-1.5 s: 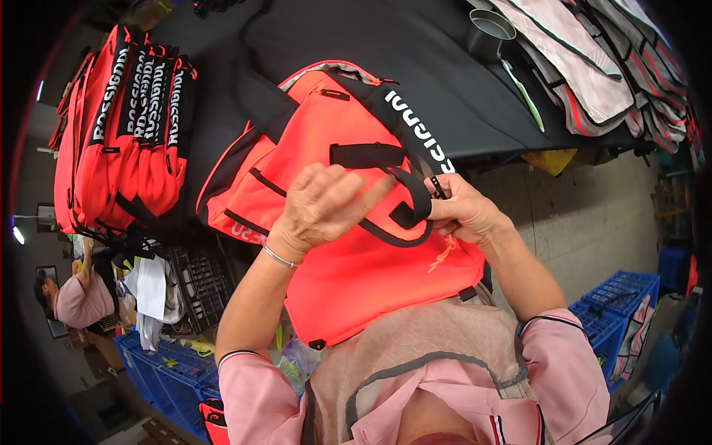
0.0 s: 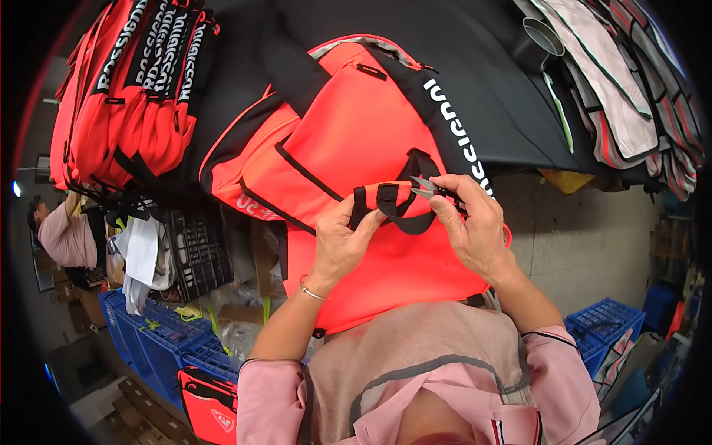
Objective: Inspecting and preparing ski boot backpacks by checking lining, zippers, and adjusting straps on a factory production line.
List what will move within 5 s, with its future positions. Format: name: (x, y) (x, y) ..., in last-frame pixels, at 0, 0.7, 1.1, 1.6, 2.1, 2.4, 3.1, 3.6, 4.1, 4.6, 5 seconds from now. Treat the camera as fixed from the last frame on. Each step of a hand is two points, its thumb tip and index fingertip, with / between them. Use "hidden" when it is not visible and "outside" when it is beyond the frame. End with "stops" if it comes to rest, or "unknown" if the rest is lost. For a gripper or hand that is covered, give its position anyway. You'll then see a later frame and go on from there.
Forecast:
neon red Rossignol backpack: (354, 184) (347, 185) (363, 188) (351, 183) (346, 174) (349, 177) (340, 167) (333, 161) (315, 194) (378, 175) (376, 178)
small black thread snips: (436, 191) (438, 200) (447, 211) (438, 240) (442, 58) (393, 58) (376, 111) outside (397, 123) (455, 94) (467, 145)
left hand: (383, 211)/(384, 189) (382, 224)/(390, 201) (394, 241)/(410, 225) (370, 243)/(384, 223) (306, 181)/(310, 155) (298, 92)/(279, 104) (280, 47)/(283, 65) (323, 93)/(334, 89) (272, 28)/(280, 18) (428, 171)/(439, 140) (424, 158)/(421, 136)
right hand: (424, 204)/(434, 179) (439, 207)/(435, 194) (428, 225)/(440, 207) (424, 248)/(431, 240) (427, 59)/(432, 67) (376, 64)/(384, 52) (384, 110)/(377, 97) (326, 1)/(328, 5) (372, 119)/(373, 96) (442, 105)/(433, 115) (474, 148)/(474, 138)

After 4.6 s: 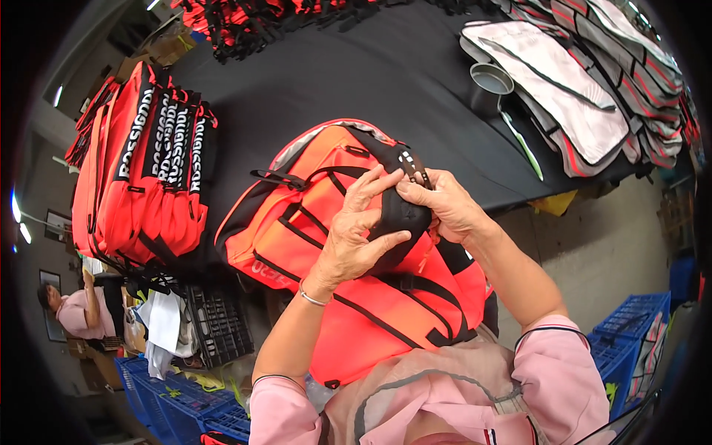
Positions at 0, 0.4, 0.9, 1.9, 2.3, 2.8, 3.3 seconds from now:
neon red Rossignol backpack: (362, 250) (363, 251) (359, 247) (363, 252) (358, 261) (337, 257) (349, 253)
small black thread snips: (414, 170) (433, 210) (425, 222) (454, 230) (434, 203) (377, 205) (468, 226)
left hand: (404, 239)/(408, 212) (400, 228)/(395, 210) (402, 236)/(400, 213) (435, 275)/(455, 264) (391, 254)/(393, 239) (337, 275)/(347, 285) (369, 261)/(370, 278)
right hand: (403, 183)/(400, 191) (438, 212)/(439, 202) (427, 222)/(435, 217) (452, 207)/(447, 220) (416, 227)/(422, 232) (359, 217)/(353, 205) (441, 240)/(442, 223)

